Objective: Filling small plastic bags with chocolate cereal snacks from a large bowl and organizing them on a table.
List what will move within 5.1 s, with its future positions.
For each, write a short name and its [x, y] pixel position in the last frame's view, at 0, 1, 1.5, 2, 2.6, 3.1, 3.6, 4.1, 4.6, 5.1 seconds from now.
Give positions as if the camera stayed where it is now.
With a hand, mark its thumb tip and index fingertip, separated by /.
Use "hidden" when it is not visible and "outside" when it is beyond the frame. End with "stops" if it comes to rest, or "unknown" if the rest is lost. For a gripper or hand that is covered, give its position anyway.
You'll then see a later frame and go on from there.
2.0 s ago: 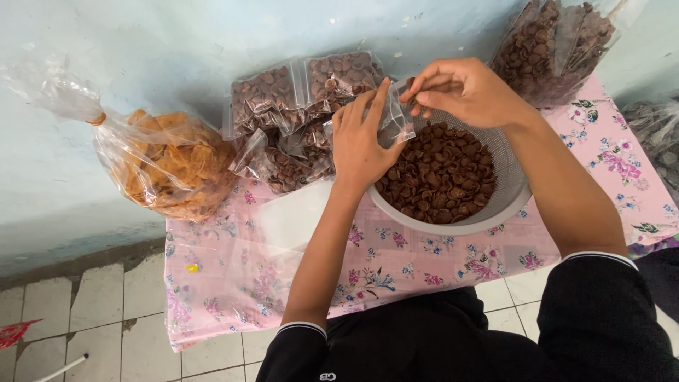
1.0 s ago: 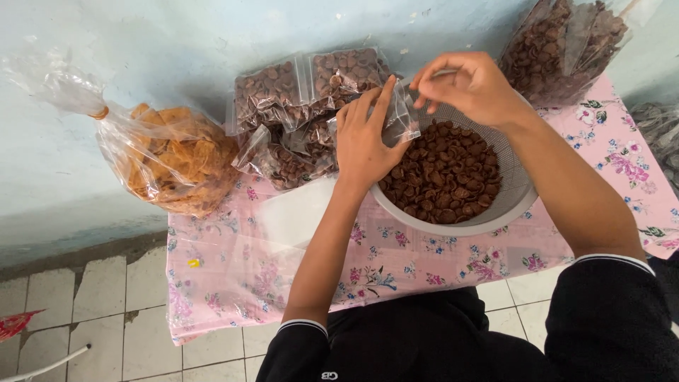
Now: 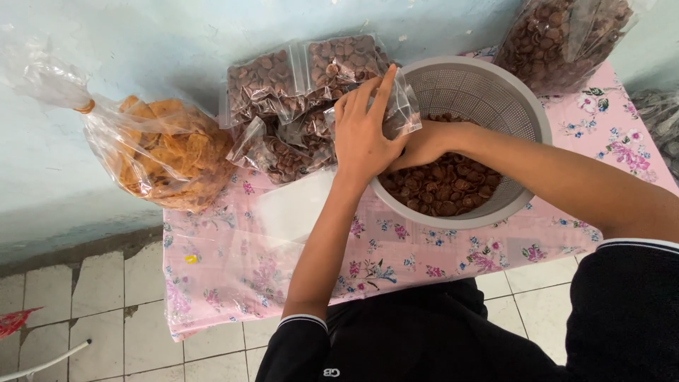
right hand: [381, 169]/[374, 163] [418, 210]/[388, 158] [410, 135]/[411, 119] [408, 154]/[409, 140] [393, 183]/[397, 159] [397, 173]/[412, 162] [400, 164]/[409, 153] [402, 145]/[412, 143] [426, 75]/[426, 67] [421, 82]/[425, 70]

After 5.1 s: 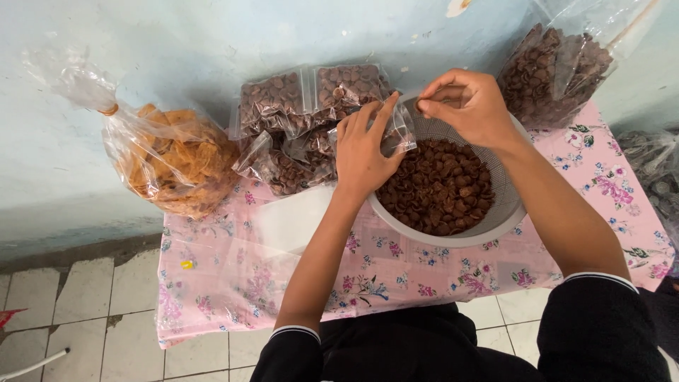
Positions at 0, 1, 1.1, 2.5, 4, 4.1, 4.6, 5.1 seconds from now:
right hand: [420, 107]/[424, 96] [387, 174]/[401, 162] [390, 175]/[400, 159] [389, 197]/[390, 175] [405, 133]/[409, 114] [403, 136]/[409, 117] [407, 127]/[404, 116] [409, 122]/[404, 111]

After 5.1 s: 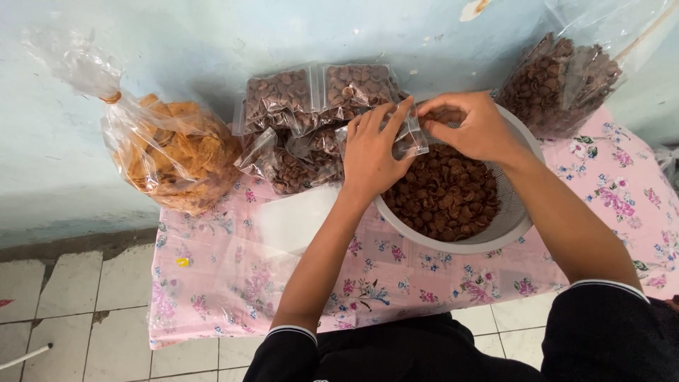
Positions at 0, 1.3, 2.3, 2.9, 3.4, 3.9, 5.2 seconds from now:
right hand: [422, 125]/[418, 113] [427, 117]/[422, 106] [425, 127]/[426, 112] [426, 127]/[431, 117] [430, 117]/[433, 119] [420, 124]/[418, 109] [426, 111]/[425, 107]

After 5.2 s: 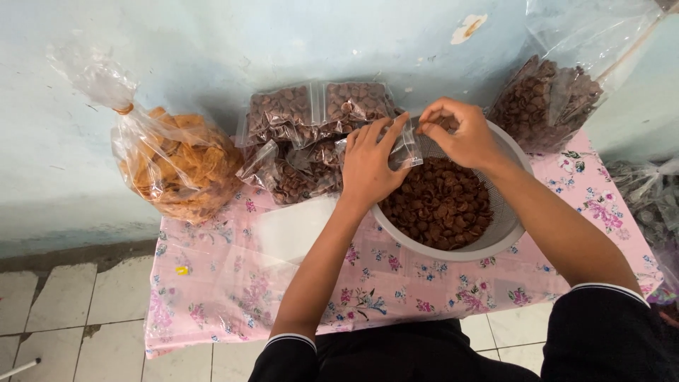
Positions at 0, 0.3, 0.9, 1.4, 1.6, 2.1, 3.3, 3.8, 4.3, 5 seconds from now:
right hand: [420, 125]/[419, 121] [425, 144]/[405, 145] [403, 195]/[412, 167] [399, 200]/[397, 180] [402, 199]/[401, 188] [415, 176]/[427, 174] [419, 127]/[415, 114] [417, 131]/[413, 118] [416, 133]/[408, 133] [415, 166]/[418, 162]

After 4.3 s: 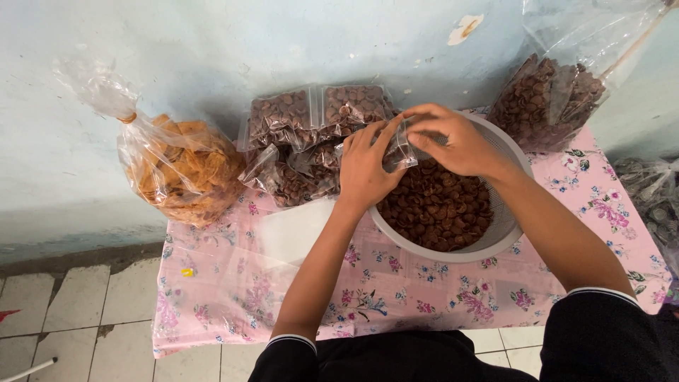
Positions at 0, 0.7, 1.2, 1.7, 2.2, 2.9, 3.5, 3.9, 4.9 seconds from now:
right hand: [409, 136]/[403, 136] [411, 168]/[415, 163] [399, 210]/[407, 188] [400, 192]/[405, 187] [408, 183]/[433, 180] [415, 139]/[413, 125] [411, 134]/[413, 129] [415, 133]/[404, 134] [403, 210]/[408, 187]

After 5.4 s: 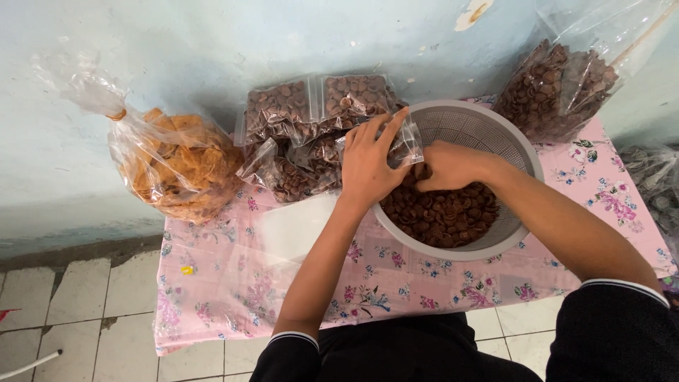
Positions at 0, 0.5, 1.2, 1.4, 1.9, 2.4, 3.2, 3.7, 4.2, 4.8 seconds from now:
handful of chocolate cereal: [421, 171] [437, 138] [438, 123] [437, 122] [441, 125] [437, 128] [438, 131] [436, 135] [437, 130] [432, 132]
right hand: [408, 186]/[433, 183] [416, 153]/[419, 141] [421, 132]/[420, 117] [418, 135]/[417, 121] [415, 136]/[417, 123] [414, 140]/[415, 129] [413, 136]/[411, 129] [428, 135]/[414, 137] [415, 138]/[418, 127] [410, 130]/[413, 122]

